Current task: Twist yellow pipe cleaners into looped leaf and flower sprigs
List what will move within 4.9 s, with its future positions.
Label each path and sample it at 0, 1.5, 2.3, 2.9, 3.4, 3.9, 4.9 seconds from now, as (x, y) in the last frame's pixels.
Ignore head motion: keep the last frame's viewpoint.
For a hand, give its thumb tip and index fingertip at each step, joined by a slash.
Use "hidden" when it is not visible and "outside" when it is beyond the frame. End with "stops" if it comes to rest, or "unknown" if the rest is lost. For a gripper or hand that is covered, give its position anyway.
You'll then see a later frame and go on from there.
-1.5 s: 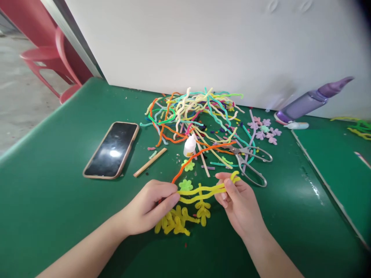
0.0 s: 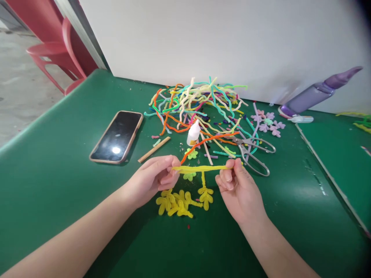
long yellow pipe cleaner: (203, 168) (218, 189) (220, 195) (224, 196) (227, 202) stops
left hand: (175, 157)/(173, 176) (187, 186)/(204, 171) (193, 198)/(206, 181) (190, 192)/(204, 179) (190, 188)/(207, 183) (190, 189)/(208, 184) (190, 189)/(210, 182)
right hand: (236, 157)/(228, 166) (210, 183)/(206, 177) (208, 183)/(207, 186) (210, 180)/(209, 183) (207, 185)/(206, 180) (211, 182)/(209, 183) (209, 183)/(207, 180)

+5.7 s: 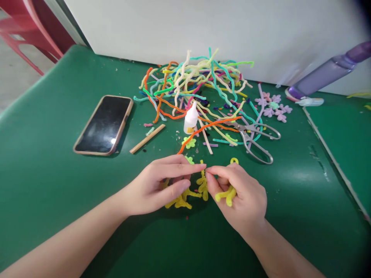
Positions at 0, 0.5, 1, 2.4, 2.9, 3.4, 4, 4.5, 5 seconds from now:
long yellow pipe cleaner: (230, 192) (225, 197) (221, 201) (219, 170) (221, 165) (220, 165) (219, 169) (224, 172) (226, 172)
left hand: (186, 182)/(209, 168) (193, 187)/(198, 175) (183, 169)/(184, 171) (188, 175)/(193, 171) (182, 167)/(194, 163) (181, 167)/(191, 166) (181, 171)/(194, 169) (191, 178)/(194, 169) (190, 175)/(191, 169)
right hand: (209, 174)/(206, 174) (202, 180)/(198, 177) (202, 183)/(194, 174) (248, 155)/(227, 153) (243, 155)/(226, 157) (231, 160)/(217, 157) (207, 170)/(204, 169) (212, 165)/(209, 172) (214, 164)/(209, 174)

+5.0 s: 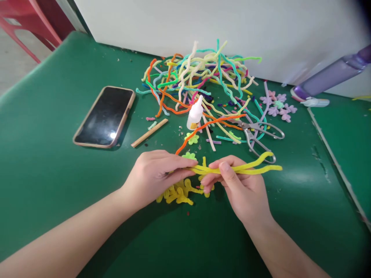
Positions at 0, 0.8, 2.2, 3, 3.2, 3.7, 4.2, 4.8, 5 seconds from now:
long yellow pipe cleaner: (232, 169) (234, 170) (233, 169) (235, 173) (234, 183) (216, 217) (209, 218) (211, 224) (206, 226)
left hand: (193, 171)/(195, 165) (190, 167)/(195, 166) (193, 173)/(193, 169) (194, 172)/(196, 168) (196, 179)/(195, 175) (198, 178)/(193, 182) (197, 178)/(192, 190) (201, 181)/(192, 188) (201, 182)/(193, 191)
right hand: (220, 161)/(213, 170) (218, 160)/(212, 168) (212, 167)/(212, 175) (214, 170)/(212, 177) (211, 181)/(208, 183) (206, 186)/(196, 196) (197, 196)/(197, 204) (196, 203)/(197, 206) (195, 206)/(196, 205)

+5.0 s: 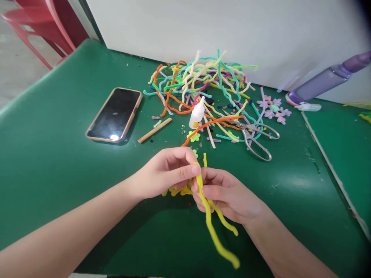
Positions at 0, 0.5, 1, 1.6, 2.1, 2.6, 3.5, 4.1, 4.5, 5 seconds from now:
long yellow pipe cleaner: (208, 205) (209, 201) (200, 202) (206, 189) (206, 180) (208, 195) (202, 180) (215, 199) (203, 182) (201, 165)
left hand: (203, 168)/(196, 177) (203, 170)/(195, 176) (205, 180)/(195, 179) (204, 172)/(190, 174) (204, 169)/(195, 172) (201, 169)/(193, 177) (201, 173)/(185, 181) (202, 169)/(192, 176) (204, 175)/(187, 183) (204, 168)/(202, 167)
right hand: (198, 190)/(198, 190) (200, 181)/(203, 189) (197, 182)/(205, 189) (196, 181)/(190, 193) (201, 177)/(185, 188) (200, 177)/(188, 190) (200, 184)/(205, 199) (200, 176)/(198, 183) (199, 183)/(208, 200) (204, 175)/(202, 174)

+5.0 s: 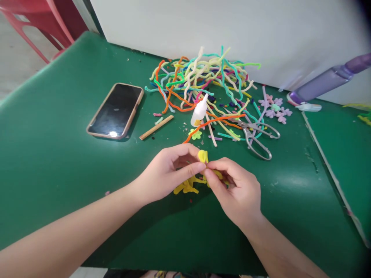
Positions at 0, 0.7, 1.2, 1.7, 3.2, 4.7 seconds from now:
long yellow pipe cleaner: (204, 162) (205, 176) (201, 169) (200, 166) (199, 160) (194, 166)
left hand: (207, 166)/(205, 165) (214, 183)/(207, 185) (207, 173)/(200, 175) (203, 166)/(197, 173) (201, 162)/(197, 167) (196, 150)/(190, 159)
right hand: (207, 173)/(205, 171) (216, 172)/(211, 170) (213, 170)/(206, 167) (209, 167)/(206, 165) (211, 168)/(209, 168) (206, 172)/(198, 169)

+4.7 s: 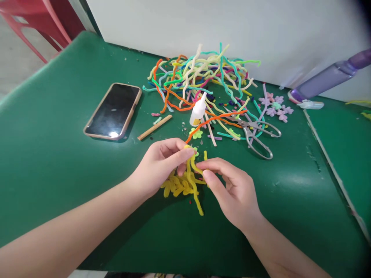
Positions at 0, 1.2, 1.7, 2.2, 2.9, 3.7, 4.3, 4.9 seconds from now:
long yellow pipe cleaner: (192, 167) (203, 171) (209, 178) (210, 185) (204, 178) (201, 172) (195, 166) (196, 172)
left hand: (194, 151)/(188, 160) (205, 166)/(194, 176) (194, 155)/(206, 150) (205, 179)/(209, 177) (205, 177)/(190, 182) (205, 171)/(201, 175) (205, 166)/(197, 163) (207, 178)/(201, 181)
right hand: (204, 173)/(197, 169) (199, 176)/(200, 181) (204, 177)/(206, 181) (208, 177)/(213, 187) (201, 181)/(206, 189) (200, 177)/(202, 183) (209, 169)/(205, 173) (210, 173)/(205, 171)

